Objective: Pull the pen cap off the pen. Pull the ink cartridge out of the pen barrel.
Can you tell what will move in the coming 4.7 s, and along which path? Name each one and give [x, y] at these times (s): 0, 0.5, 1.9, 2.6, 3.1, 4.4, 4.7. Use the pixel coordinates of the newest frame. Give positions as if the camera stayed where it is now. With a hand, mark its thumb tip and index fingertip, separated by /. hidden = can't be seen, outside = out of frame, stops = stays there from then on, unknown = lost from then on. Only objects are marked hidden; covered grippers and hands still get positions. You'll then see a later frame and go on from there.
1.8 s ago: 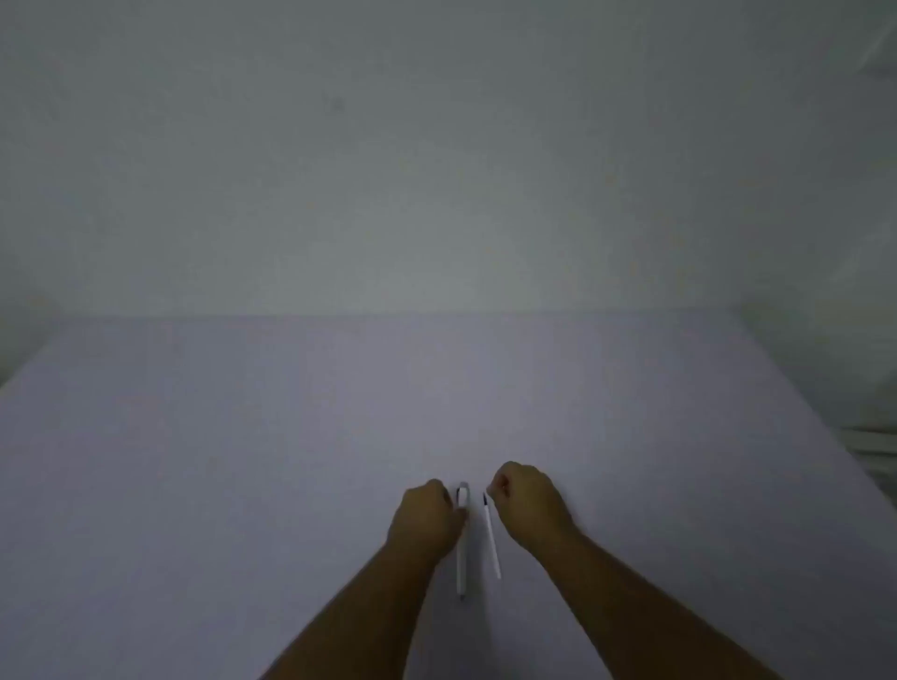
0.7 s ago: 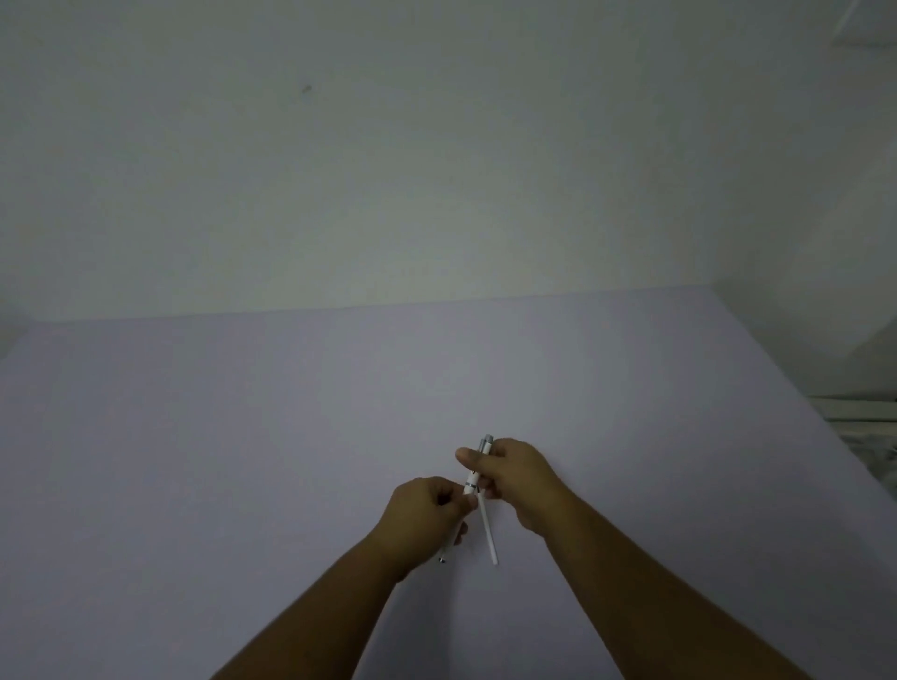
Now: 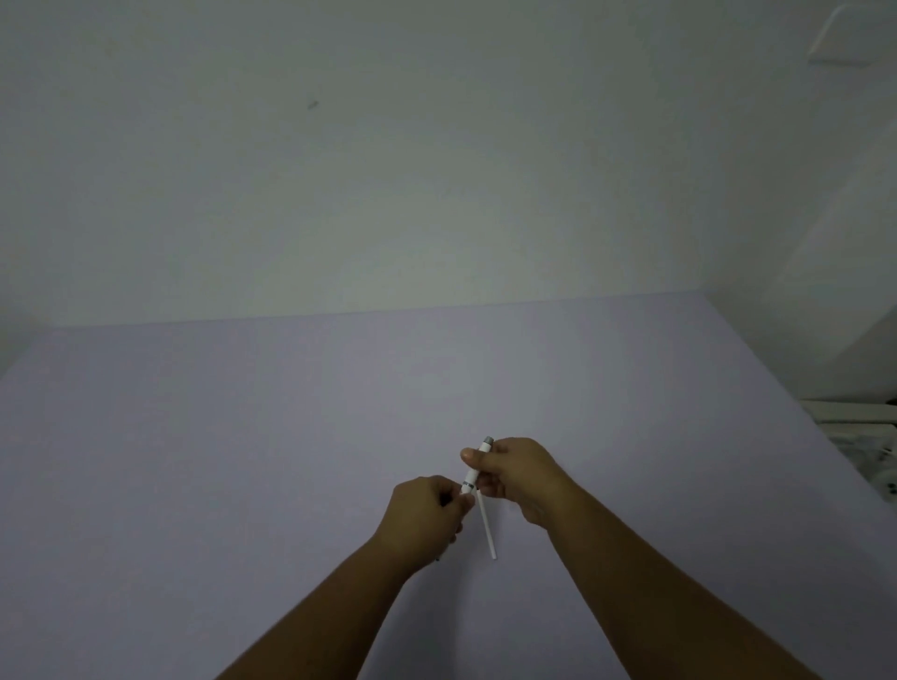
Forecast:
white pen barrel: [461, 502] [446, 539] [465, 492] [463, 490] [463, 491] [464, 489] [457, 499]
white pen cap: [479, 461] [511, 501] [506, 512] stops
silver pen tip section: hidden [457, 489] [473, 471] [469, 475] [474, 467] [509, 414] [511, 443]
left hand: [469, 486]/[470, 501] [456, 508]/[458, 518] [469, 483]/[465, 497] [467, 481]/[460, 494] [467, 483]/[460, 495] [467, 483]/[472, 481] [462, 494]/[467, 494]
right hand: [462, 453]/[469, 464] [498, 501]/[508, 493] [465, 462]/[459, 457] [460, 457]/[467, 468] [468, 467]/[462, 455] [501, 407]/[520, 398] [519, 492]/[514, 489]

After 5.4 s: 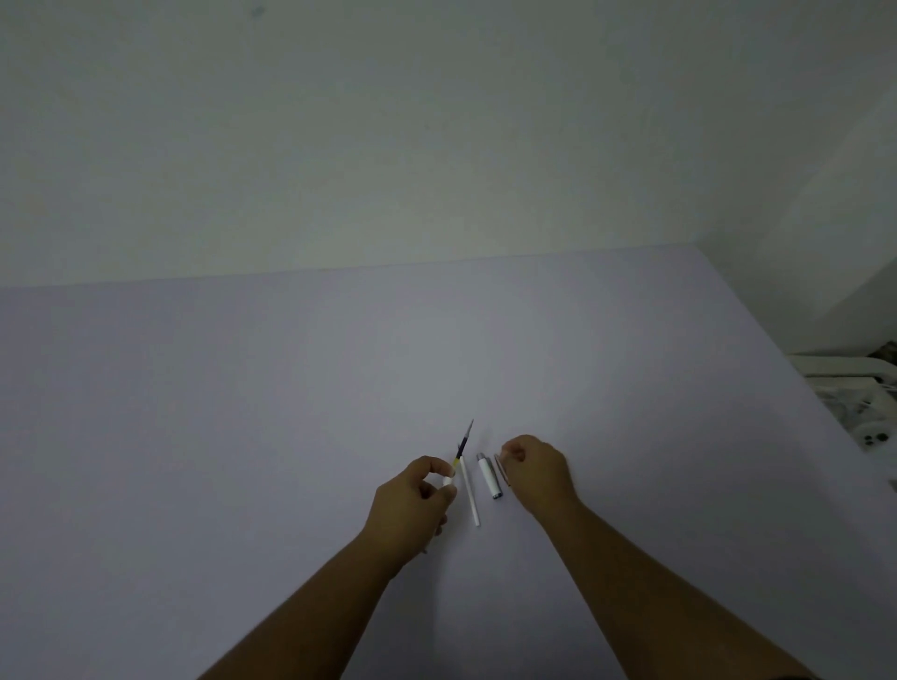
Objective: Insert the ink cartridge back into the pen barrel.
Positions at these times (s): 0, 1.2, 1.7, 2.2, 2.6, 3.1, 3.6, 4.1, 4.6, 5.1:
white pen barrel: [447, 482] [440, 481] [431, 478] [421, 481] [428, 481] [436, 475] stops
silver pen tip section: [500, 470] [502, 469] [502, 469] [502, 469] [502, 469] [502, 469] [502, 469] [485, 444] [465, 415] [448, 443]
white ink cartridge: [469, 489] [469, 489] [469, 489] [449, 459] [453, 433] [450, 453] [443, 444] [443, 449] [447, 453] hidden
clear ink cartridge with dark ink: [461, 449] [525, 469] [524, 466] [524, 463] hidden hidden hidden hidden hidden hidden
left hand: [451, 480]/[454, 477] [444, 482]/[433, 460] [434, 480]/[427, 476] [426, 484]/[418, 475] [431, 481]/[424, 474] [440, 476]/[436, 471] [440, 473]/[443, 453] stops
right hand: [508, 453]/[507, 453] [522, 461]/[532, 456] [484, 453]/[491, 463] [457, 469]/[462, 471] [455, 432]/[452, 437] [458, 428]/[455, 438] [510, 443]/[507, 453] [495, 452]/[505, 467] [464, 403]/[467, 403] [449, 430]/[446, 422]

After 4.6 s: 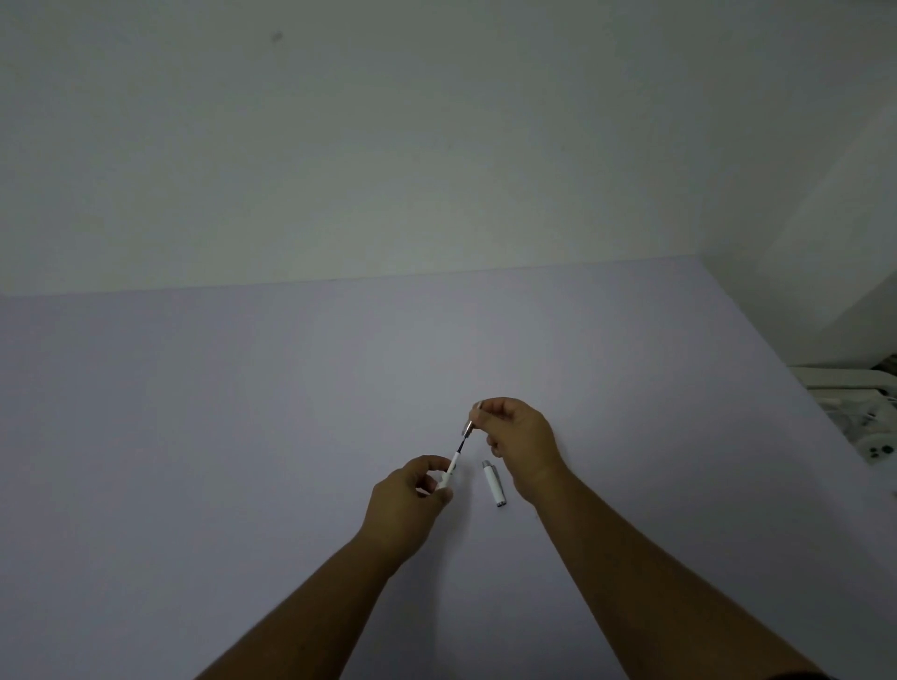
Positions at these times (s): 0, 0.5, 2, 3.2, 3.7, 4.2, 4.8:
silver pen tip section: [471, 422] [455, 450] [456, 464] [460, 457] [456, 459] [456, 459] [460, 449]
right hand: [471, 411]/[473, 411] [456, 437]/[453, 429] [435, 439]/[465, 462] [441, 450]/[456, 465] [444, 446]/[449, 456] [448, 438]/[453, 454] [472, 421]/[475, 443]

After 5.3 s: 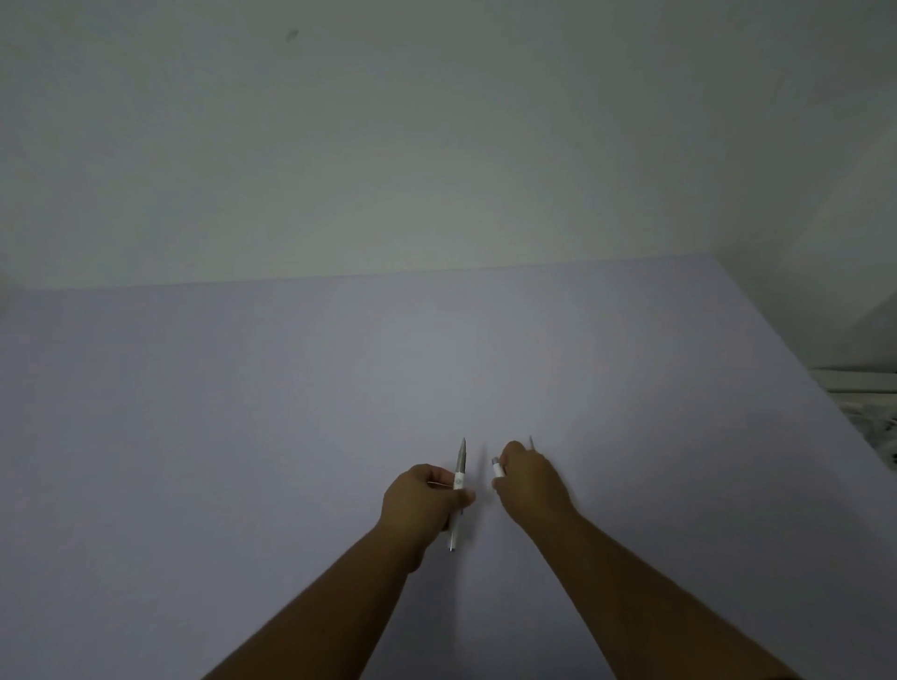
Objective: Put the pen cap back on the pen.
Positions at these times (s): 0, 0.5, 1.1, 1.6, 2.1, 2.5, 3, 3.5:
white pen cap: [498, 470] [485, 417] [471, 444] [466, 443] [452, 455] stops
clear ink cartridge with dark ink: [531, 443] hidden hidden hidden [528, 473] [485, 479] stops
right hand: [494, 468]/[505, 464] [486, 413]/[477, 418] [461, 441]/[464, 447] [473, 425]/[478, 440] [532, 471]/[535, 475] [486, 475]/[488, 482] [475, 477]/[483, 484] [474, 478]/[481, 485]

